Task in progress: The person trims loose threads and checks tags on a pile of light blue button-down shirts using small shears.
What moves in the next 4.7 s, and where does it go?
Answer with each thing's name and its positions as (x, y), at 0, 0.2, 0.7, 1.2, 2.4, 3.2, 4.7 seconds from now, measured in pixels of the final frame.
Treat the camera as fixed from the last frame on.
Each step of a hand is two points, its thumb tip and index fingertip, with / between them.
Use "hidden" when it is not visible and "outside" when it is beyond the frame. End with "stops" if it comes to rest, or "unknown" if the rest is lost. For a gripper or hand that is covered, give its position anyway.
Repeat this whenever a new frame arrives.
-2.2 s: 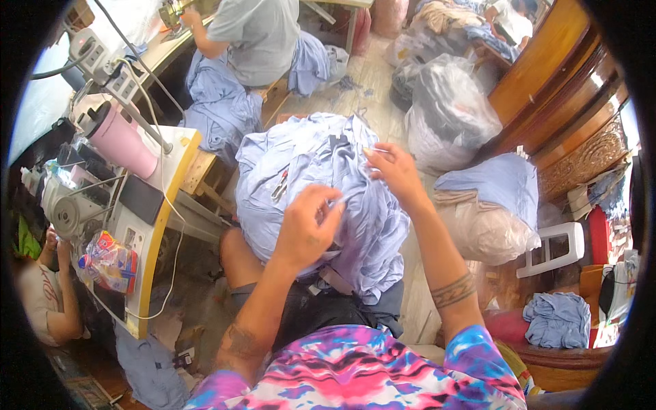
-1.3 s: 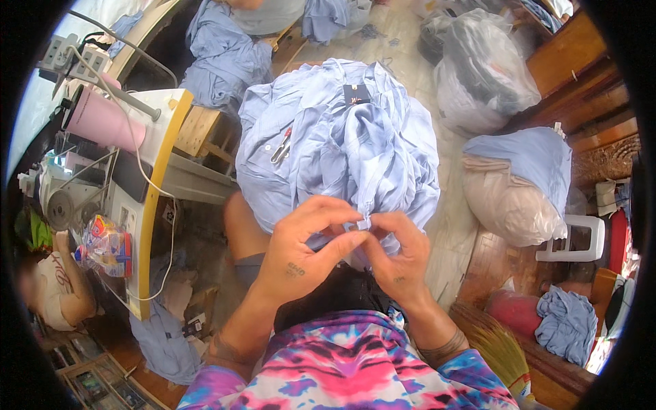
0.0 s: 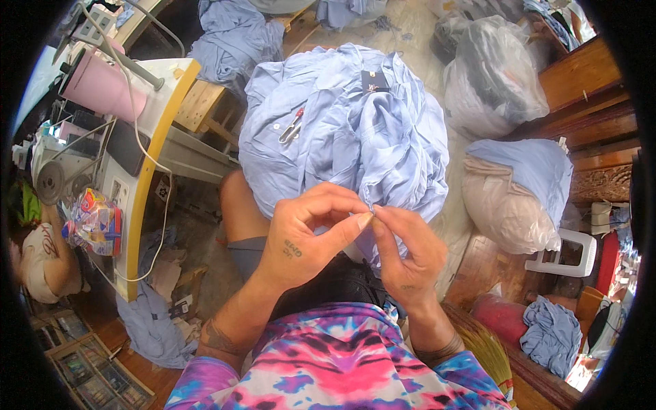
left hand: (360, 220)/(363, 212) (360, 217)/(363, 211) (367, 228)/(368, 218) (346, 232)/(352, 227) (352, 213)/(358, 211) (357, 218)/(363, 203) (358, 221)/(358, 222)
right hand: (377, 224)/(380, 208) (378, 222)/(379, 207) (381, 221)/(382, 212) (388, 213)/(374, 222) (380, 228)/(381, 216) (390, 223)/(388, 213) (397, 223)/(385, 224)

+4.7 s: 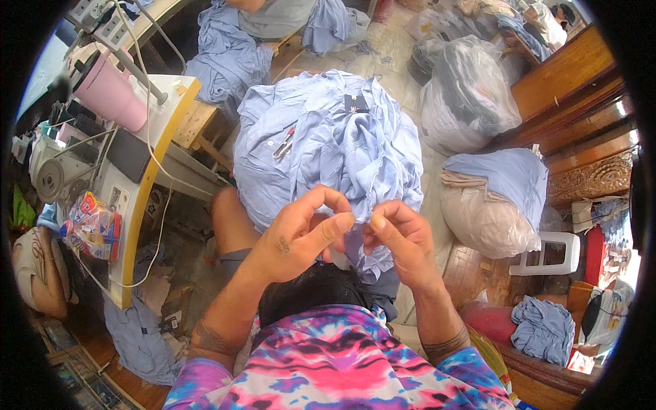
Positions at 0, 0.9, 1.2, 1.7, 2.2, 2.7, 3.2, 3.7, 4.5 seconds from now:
left hand: (346, 217)/(346, 219) (352, 229)/(349, 240) (348, 216)/(349, 230) (358, 230)/(345, 213) (344, 217)/(340, 209) (342, 213)/(343, 212) (334, 210)/(332, 209) (348, 220)/(352, 201) (343, 216)/(339, 218)
right hand: (379, 219)/(369, 221) (364, 224)/(365, 226) (387, 215)/(379, 223) (376, 214)/(371, 216) (366, 206)/(364, 210) (361, 203)/(359, 210) (365, 198)/(363, 206) (377, 217)/(370, 221) (379, 227)/(379, 228)

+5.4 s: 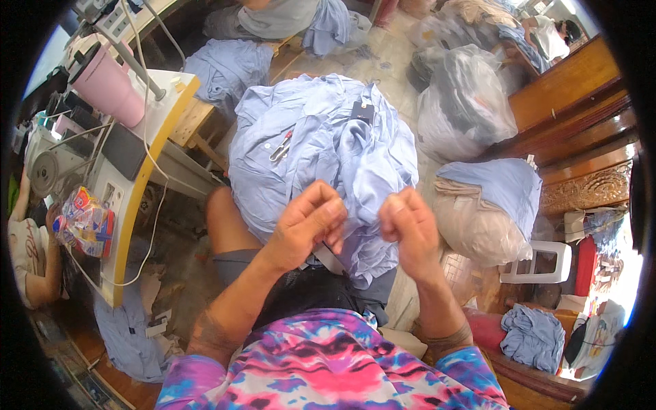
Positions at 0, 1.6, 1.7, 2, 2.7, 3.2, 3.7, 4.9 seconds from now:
light blue button-down shirt: (364, 179) (367, 210) (367, 209) (369, 214) (365, 206) (364, 200) (354, 244) (340, 201)
thin light blue fabric strip: (364, 220) (325, 186) (325, 186) (317, 198) hidden hidden hidden hidden
left hand: (334, 202)/(333, 213) (212, 135)/(218, 144) (210, 135)/(217, 146) (176, 151)/(182, 162) (340, 230)/(337, 210) (351, 233)/(347, 219) (353, 236)/(345, 229) (308, 232)/(307, 240)
right hand: (401, 198)/(395, 214) (499, 188)/(495, 205) (499, 187)/(495, 204) (503, 202)/(499, 215) (375, 244)/(382, 225) (394, 202)/(396, 200) (347, 191)/(353, 175) (378, 195)/(389, 199)

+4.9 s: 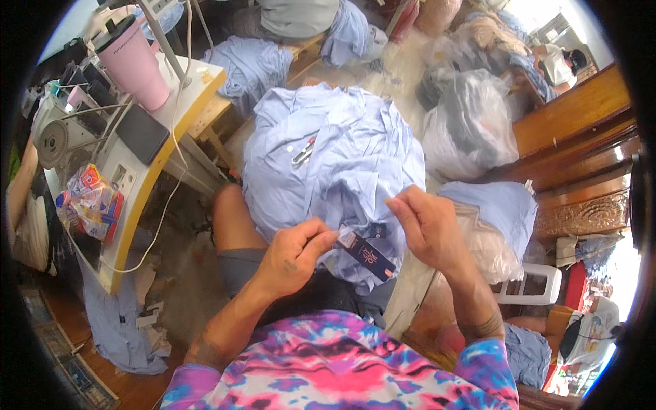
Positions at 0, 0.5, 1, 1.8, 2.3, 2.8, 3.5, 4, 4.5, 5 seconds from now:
light blue button-down shirt: (359, 210) (352, 209) (354, 205) (368, 203) (366, 205) (367, 195) (360, 203) (360, 203) (378, 213) (411, 226)
thin light blue fabric strip: hidden hidden (358, 199) (354, 203) (338, 202) (329, 194) (237, 273) (199, 270) hidden hidden
left hand: (326, 237)/(322, 245) (334, 239)/(330, 245) (304, 231)/(302, 241) (257, 251)/(260, 261) (219, 277)/(222, 286) (190, 294)/(194, 304) (269, 273)/(265, 273) (166, 285)/(159, 287) (334, 221)/(331, 193) (346, 108)/(341, 107)
right hand: (397, 207)/(405, 212) (371, 194)/(398, 199) (380, 146)/(407, 161) (467, 101)/(478, 124) (496, 61)/(504, 77) (493, 59)/(497, 67) (432, 135)/(465, 153) (405, 240)/(420, 239) (413, 264)/(413, 260) (475, 244)/(481, 233)

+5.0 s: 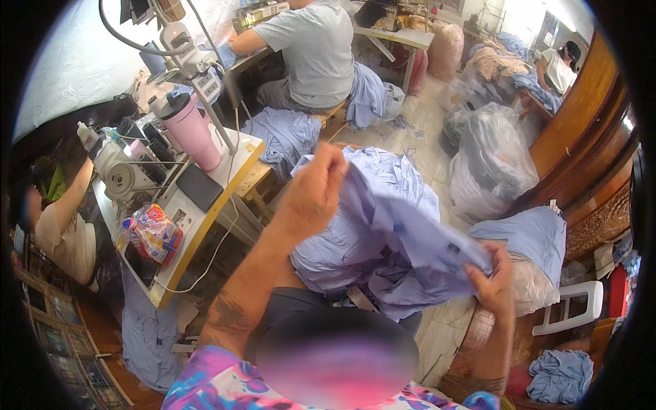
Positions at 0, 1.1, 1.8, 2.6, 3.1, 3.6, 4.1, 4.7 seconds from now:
light blue button-down shirt: (410, 246) (427, 112) (324, 94) (285, 131) stops
light blue button-down shirt: (323, 246) (323, 246) (323, 246) (323, 246) (323, 246) (389, 196) (397, 187) (378, 198)
small red-handled shears: (333, 204) (333, 204) (333, 204) (333, 204) (332, 211) (356, 225) (353, 221) hidden
left hand: (348, 164)/(345, 164) outside (295, 257)/(293, 254) (295, 236)/(291, 232) (332, 222)/(329, 203) (365, 228)/(365, 223) (361, 221)/(360, 217) (356, 254)/(357, 244)
right hand: (483, 261)/(488, 251) (549, 29)/(524, 33) (291, 26)/(281, 32) (354, 166)/(358, 165) (381, 241)/(386, 235) (382, 228)/(383, 213) (381, 227)/(382, 209) (374, 256)/(372, 244)

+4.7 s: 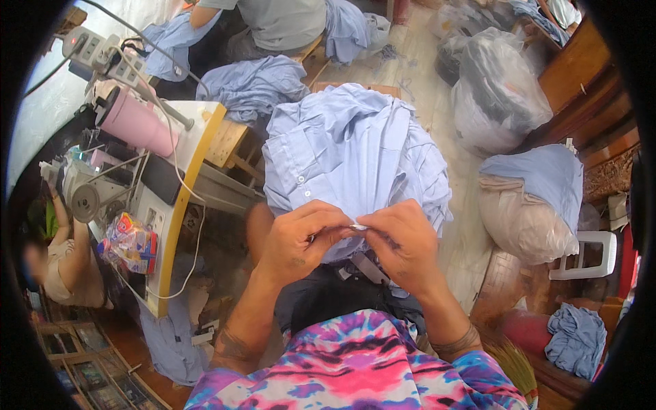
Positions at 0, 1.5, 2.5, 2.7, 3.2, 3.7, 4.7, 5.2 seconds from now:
light blue button-down shirt: (354, 174) (332, 174) (331, 173) (332, 173) (334, 175) (330, 176) (351, 171) (354, 172)
small red-handled shears: hidden (328, 254) (306, 237) (316, 243) (313, 236) (306, 262) (336, 228) hidden
left hand: (345, 231)/(344, 219) (344, 248)/(339, 242) (324, 231)/(319, 220) (329, 236)/(329, 222) (321, 241)/(324, 231) (326, 257)/(315, 233) (360, 227)/(360, 228) (349, 248)/(356, 235)
right hand: (369, 232)/(364, 218) (366, 234)/(350, 228) (358, 232)/(346, 226) (359, 231)/(346, 226) (347, 236)/(347, 221) (343, 237)/(337, 220) (367, 241)/(375, 220) (373, 257)/(376, 246)

